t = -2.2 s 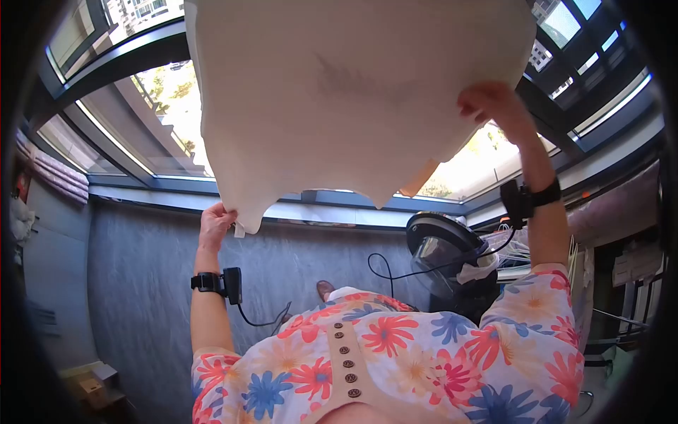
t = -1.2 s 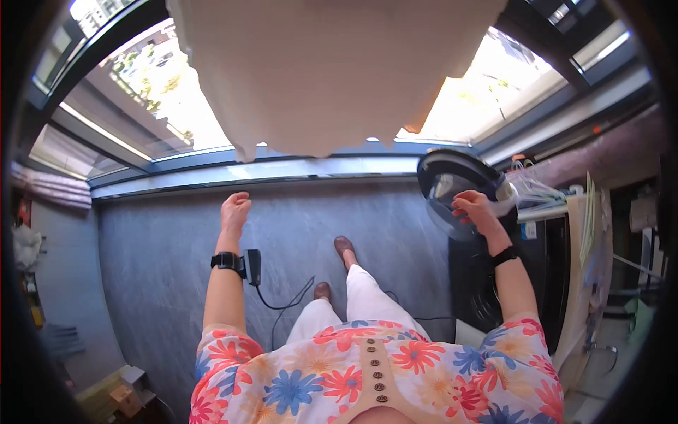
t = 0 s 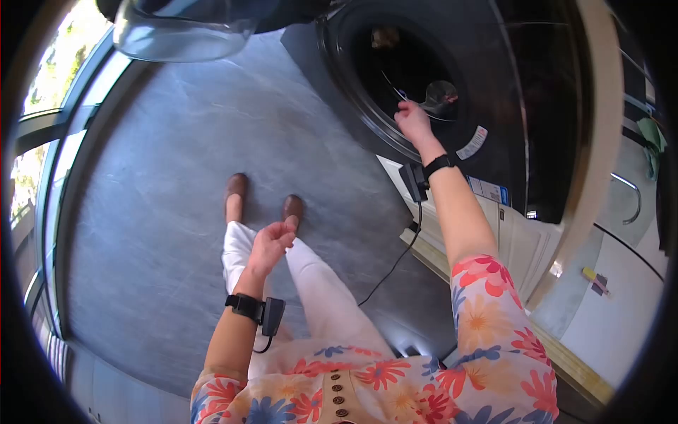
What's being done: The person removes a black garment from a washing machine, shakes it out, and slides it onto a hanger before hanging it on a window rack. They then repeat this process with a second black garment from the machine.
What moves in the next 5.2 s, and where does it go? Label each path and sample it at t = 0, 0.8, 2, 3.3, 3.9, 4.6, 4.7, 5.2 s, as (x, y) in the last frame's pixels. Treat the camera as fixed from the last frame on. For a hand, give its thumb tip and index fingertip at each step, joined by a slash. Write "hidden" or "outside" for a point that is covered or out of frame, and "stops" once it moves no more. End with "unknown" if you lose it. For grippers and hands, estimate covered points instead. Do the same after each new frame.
black pants with white logo: hidden (405, 75) (345, 166) outside hidden hidden hidden hidden
left hand: (293, 236)/(295, 230) (294, 215)/(296, 213) (341, 201)/(349, 177) outside outside unknown
right hand: (397, 115)/(398, 109) (406, 114)/(410, 110) (334, 267)/(319, 259) outside unknown

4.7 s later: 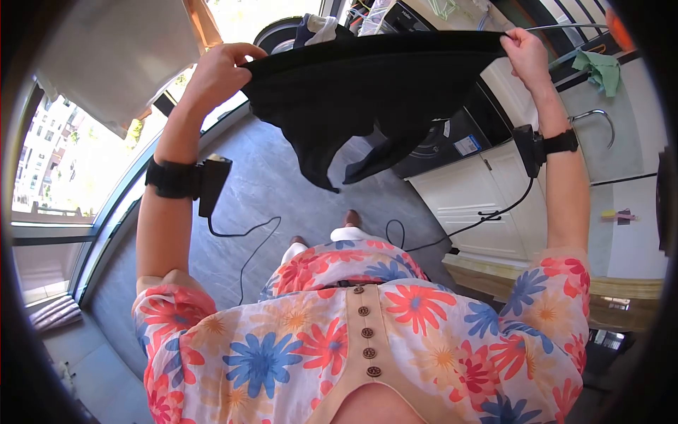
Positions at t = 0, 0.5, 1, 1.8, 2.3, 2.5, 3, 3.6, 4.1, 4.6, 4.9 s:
black pants with white logo: (360, 93) (351, 105) (392, 68) (481, 72) (476, 68) (476, 59) (475, 27) (446, 24) (211, 162) (130, 210) (111, 233)
light blue hanger: (492, 33) (492, 33) (492, 33) (497, 33) (503, 32) (506, 32) (520, 24) (392, 2) (201, 64) (89, 128) (65, 163)
left hand: (242, 72)/(259, 53) (220, 98)/(230, 96) (204, 51)/(218, 37) (477, 18)/(460, 17) (463, 4)/(448, 5) outside outside outside (76, 202)/(83, 187) (84, 285)/(85, 272) (72, 286)/(71, 275)
right hand: (504, 37)/(504, 40) (473, 78)/(463, 76) (505, 49)/(497, 43) (490, 44)/(487, 47) (510, 35)/(510, 36) (523, 29)/(523, 29) (533, 13)/(527, 11) outside (256, 14)/(280, 30) (70, 136)/(98, 114) (49, 173)/(73, 145)

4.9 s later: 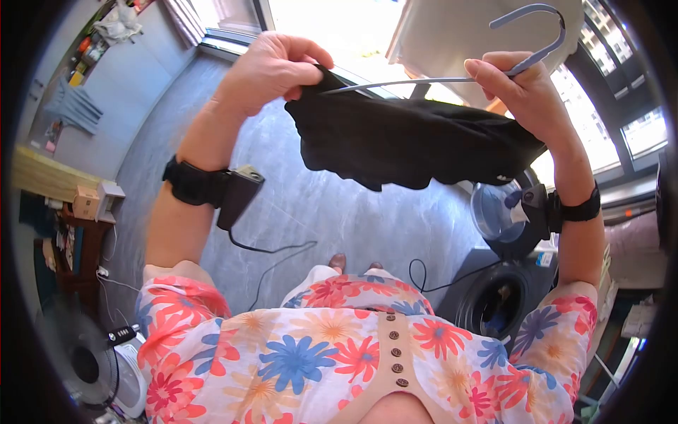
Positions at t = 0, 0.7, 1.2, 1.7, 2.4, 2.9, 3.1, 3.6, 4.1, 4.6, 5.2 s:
black pants with white logo: (408, 138) (387, 148) (337, 145) (251, 118) (221, 86) (206, 88) (199, 88) (183, 82) (186, 91) (202, 62) (247, 18)
light blue hanger: (471, 78) (548, 56) outside (134, 16) outside (118, 16) (112, 23) (103, 33) (107, 30) outside outside
left hand: (322, 72)/(330, 69) (241, 83)/(269, 84) (181, 95)/(180, 114) (102, 101)/(104, 111) (96, 79)/(99, 85) (99, 92)/(100, 88) (91, 107)/(90, 102) (73, 102)/(79, 97) (84, 100)/(86, 94) (127, 124)/(128, 118) (165, 73)/(167, 72)
right hand: (473, 64)/(492, 93) (504, 36)/(517, 75) outside/(346, 2) outside/(328, 2) outside outside/(146, 1) outside/(139, 4) (121, 11)/(130, 14) (125, 5)/(131, 12) outside outside

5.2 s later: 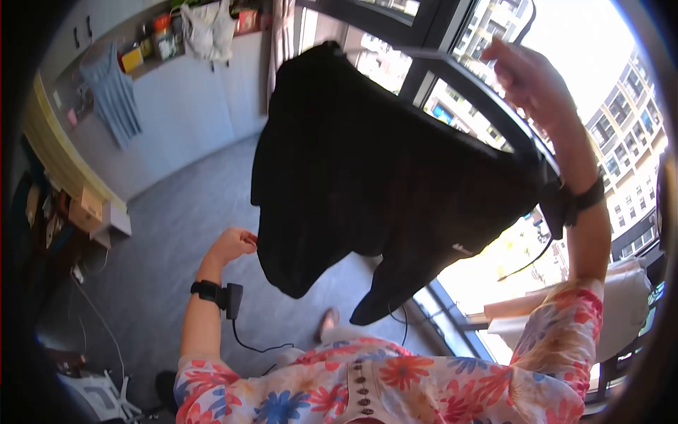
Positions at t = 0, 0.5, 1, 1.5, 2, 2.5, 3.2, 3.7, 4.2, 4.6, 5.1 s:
black pants with white logo: (376, 175) (408, 108) (413, 61) (422, 54) (421, 41) (405, 53) (405, 101) (399, 123) (392, 120) (397, 118) (399, 74)
light blue hanger: (482, 61) (461, 20) outside outside outside hidden hidden hidden hidden hidden hidden
left hand: (254, 247)/(256, 242) (336, 15)/(335, 17) outside outside outside outside (358, 103)/(359, 105) (388, 119)/(389, 122) (381, 139)/(378, 140) (381, 129)/(378, 133) (391, 156)/(396, 158)
right hand: (500, 39)/(487, 58) (470, 4)/(464, 20) outside outside outside outside (421, 121)/(425, 124) (415, 142)/(419, 143) (405, 163)/(407, 163) (418, 153)/(418, 155) (410, 225)/(408, 228)

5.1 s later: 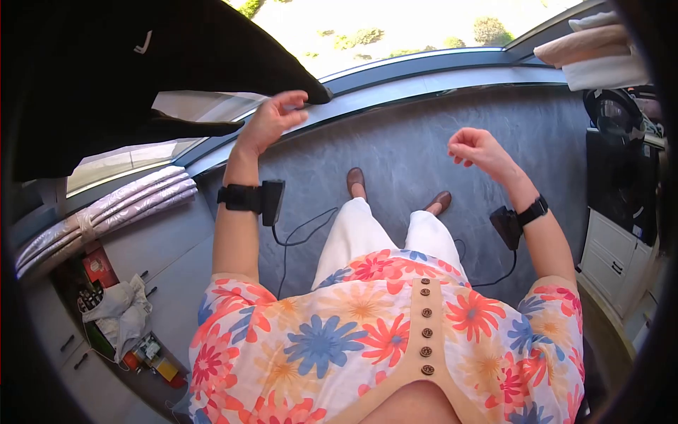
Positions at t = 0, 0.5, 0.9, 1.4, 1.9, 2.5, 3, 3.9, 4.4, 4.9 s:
plain black trousers: hidden hidden hidden hidden hidden hidden (624, 165) (625, 185) (634, 199) (643, 225)
left hand: (306, 115)/(308, 100) (456, 149)/(451, 142) (539, 127)/(533, 124) (598, 163)/(594, 160) (609, 175)/(605, 174) (603, 203)/(602, 203) (603, 210)/(601, 211) (618, 193)/(612, 191) (634, 205)/(632, 199) (645, 242)/(646, 240)
right hand: (453, 146)/(453, 149) (563, 235)/(560, 235) (593, 233)/(590, 233) (609, 251)/(606, 251) (629, 211)/(627, 212) (622, 179)/(622, 179) (624, 162)/(625, 162) (628, 210)/(627, 208) (633, 228)/(632, 225) (642, 234)/(637, 230)

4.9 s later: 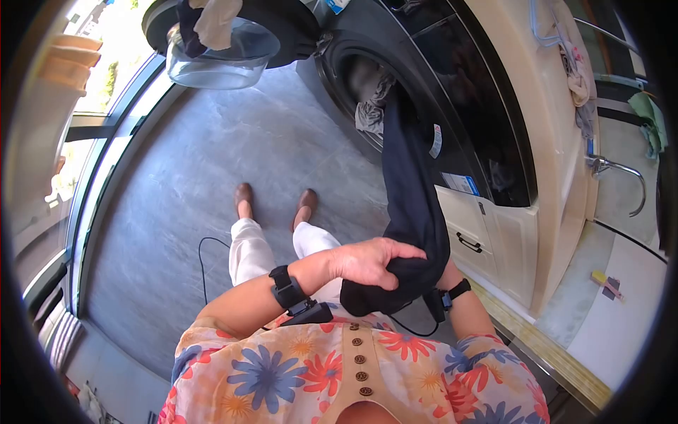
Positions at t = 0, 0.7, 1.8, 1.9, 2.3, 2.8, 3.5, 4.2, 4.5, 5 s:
plain black trousers: (411, 207) (399, 225) outside (132, 414) (174, 418) (174, 417) (141, 403) outside (185, 416) (160, 421)
left hand: (397, 285)/(427, 261) (324, 269)/(353, 260) unknown
right hand: (427, 224)/(405, 217) (456, 259)/(447, 223) outside/(108, 396) (152, 390)/(116, 358) unknown

